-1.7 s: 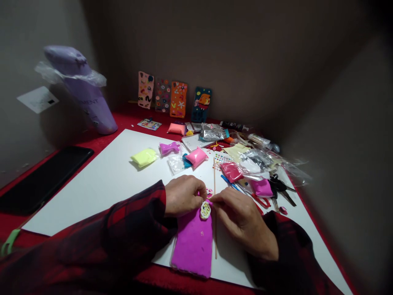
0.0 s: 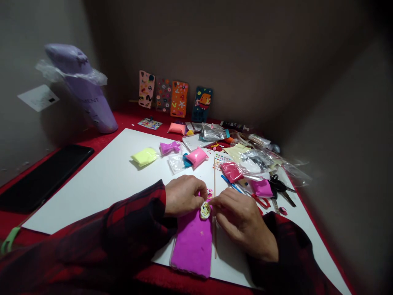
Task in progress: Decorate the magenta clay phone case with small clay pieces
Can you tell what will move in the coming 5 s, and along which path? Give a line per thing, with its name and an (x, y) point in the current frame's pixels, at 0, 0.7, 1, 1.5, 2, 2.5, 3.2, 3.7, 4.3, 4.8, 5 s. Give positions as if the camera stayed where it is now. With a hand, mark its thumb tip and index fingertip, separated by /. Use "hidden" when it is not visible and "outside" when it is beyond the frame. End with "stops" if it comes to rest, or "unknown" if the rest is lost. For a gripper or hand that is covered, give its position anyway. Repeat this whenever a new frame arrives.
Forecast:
long wooden skewer: (215, 203) (215, 203) (215, 203) (218, 174) (295, 159) (310, 175) (280, 172) (281, 174) (280, 172) stops
left hand: (201, 200)/(205, 204) (200, 194)/(204, 197) (198, 192)/(202, 196) (198, 191)/(201, 195) (212, 186)/(210, 188) (218, 192)/(213, 199) (201, 220)/(201, 205) stops
right hand: (217, 210)/(211, 209) (229, 187)/(223, 187) (221, 181)/(219, 181) (226, 179)/(223, 175) (292, 153)/(316, 144) (236, 186)/(228, 187) (225, 192)/(219, 198) stops

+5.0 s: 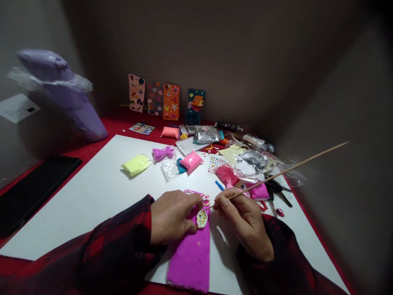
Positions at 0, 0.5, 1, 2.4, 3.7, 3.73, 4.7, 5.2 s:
long wooden skewer: (272, 178) (273, 177) (272, 177) (284, 183) (288, 177) (287, 177) (296, 167) (227, 181)
left hand: (196, 228)/(196, 216) (197, 229)/(197, 217) (197, 229)/(196, 217) (192, 220)/(196, 213) (195, 226)/(198, 213) (195, 226)/(198, 214) (196, 228)/(199, 213) (188, 178)/(193, 173)
right hand: (223, 200)/(217, 206) (223, 198)/(219, 206) (224, 198)/(219, 206) (224, 201)/(217, 205) (226, 199)/(222, 207) (226, 200)/(222, 208) (240, 190)/(229, 198) (231, 185)/(229, 179)

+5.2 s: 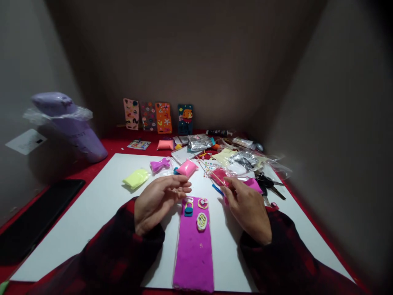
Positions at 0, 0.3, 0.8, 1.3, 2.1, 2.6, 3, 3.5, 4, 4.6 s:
magenta clay phone case: (195, 241) (195, 241) (194, 240) (197, 243) (204, 231) stops
left hand: (184, 184)/(188, 178) (185, 185)/(189, 180) (186, 179)/(187, 180) (202, 191)/(192, 200) (196, 193)/(193, 195) (190, 210)/(196, 218) (190, 211)/(196, 219) (190, 212)/(197, 218) (194, 205)/(196, 208) (200, 189)/(193, 205)
right hand: (225, 186)/(223, 181) (223, 186)/(222, 179) (201, 264)/(199, 257) (211, 281)/(200, 272) (211, 227)/(203, 227) (214, 225)/(204, 219) (213, 226)/(202, 218) (212, 227)/(201, 219) (216, 222)/(206, 213) (209, 212)/(202, 207)

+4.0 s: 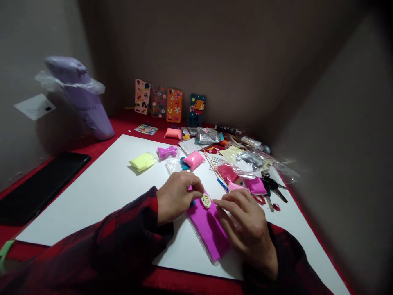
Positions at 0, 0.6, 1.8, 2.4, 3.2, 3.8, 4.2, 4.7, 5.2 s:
left hand: (201, 194)/(202, 197) (211, 178)/(202, 193) (219, 186)/(207, 209) (217, 193)/(208, 203) (220, 193)/(210, 205) (195, 197)/(202, 196) (197, 201)/(199, 200) stops
right hand: (222, 212)/(213, 202) (217, 202)/(212, 196) (218, 204)/(214, 198) (221, 203)/(215, 198) (222, 204)/(217, 201) (216, 207)/(211, 209) (214, 206)/(210, 208) (211, 206)/(207, 207) (212, 207)/(205, 206)

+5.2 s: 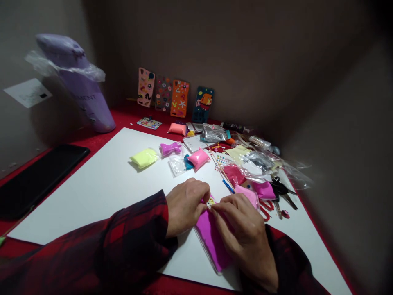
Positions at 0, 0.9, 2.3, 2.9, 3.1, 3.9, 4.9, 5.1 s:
long wooden skewer: (225, 175) (225, 175) (230, 181) (259, 166) (259, 164) (287, 170) (301, 205) (300, 206)
left hand: (202, 204)/(203, 205) (203, 204)/(204, 206) (206, 187)/(204, 195) (197, 165)/(202, 165) (205, 168)/(206, 167) (212, 156)/(215, 157) (208, 226)/(227, 190) (214, 234)/(226, 193)
right hand: (218, 212)/(211, 211) (218, 214)/(213, 213) (237, 187)/(233, 186) (256, 185)/(254, 179) (254, 191)/(253, 186) (259, 195)/(261, 194) (256, 203)/(259, 199) (256, 203)/(256, 199)

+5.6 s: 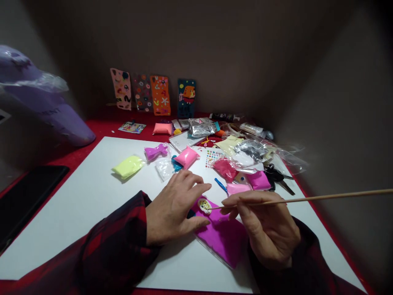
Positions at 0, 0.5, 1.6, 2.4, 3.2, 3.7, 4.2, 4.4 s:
long wooden skewer: (292, 201) (290, 201) (289, 198) (289, 201) (289, 221) (286, 220) (284, 217) (284, 216)
left hand: (211, 222)/(215, 189) (208, 213)/(213, 192) (208, 213)/(211, 193) (207, 212)/(212, 190) (191, 199)/(210, 188) (194, 198)/(209, 190) stops
right hand: (243, 205)/(238, 202) (239, 207)/(234, 201) (241, 207)/(238, 200) (243, 207)/(240, 200) (233, 220)/(226, 211) stops

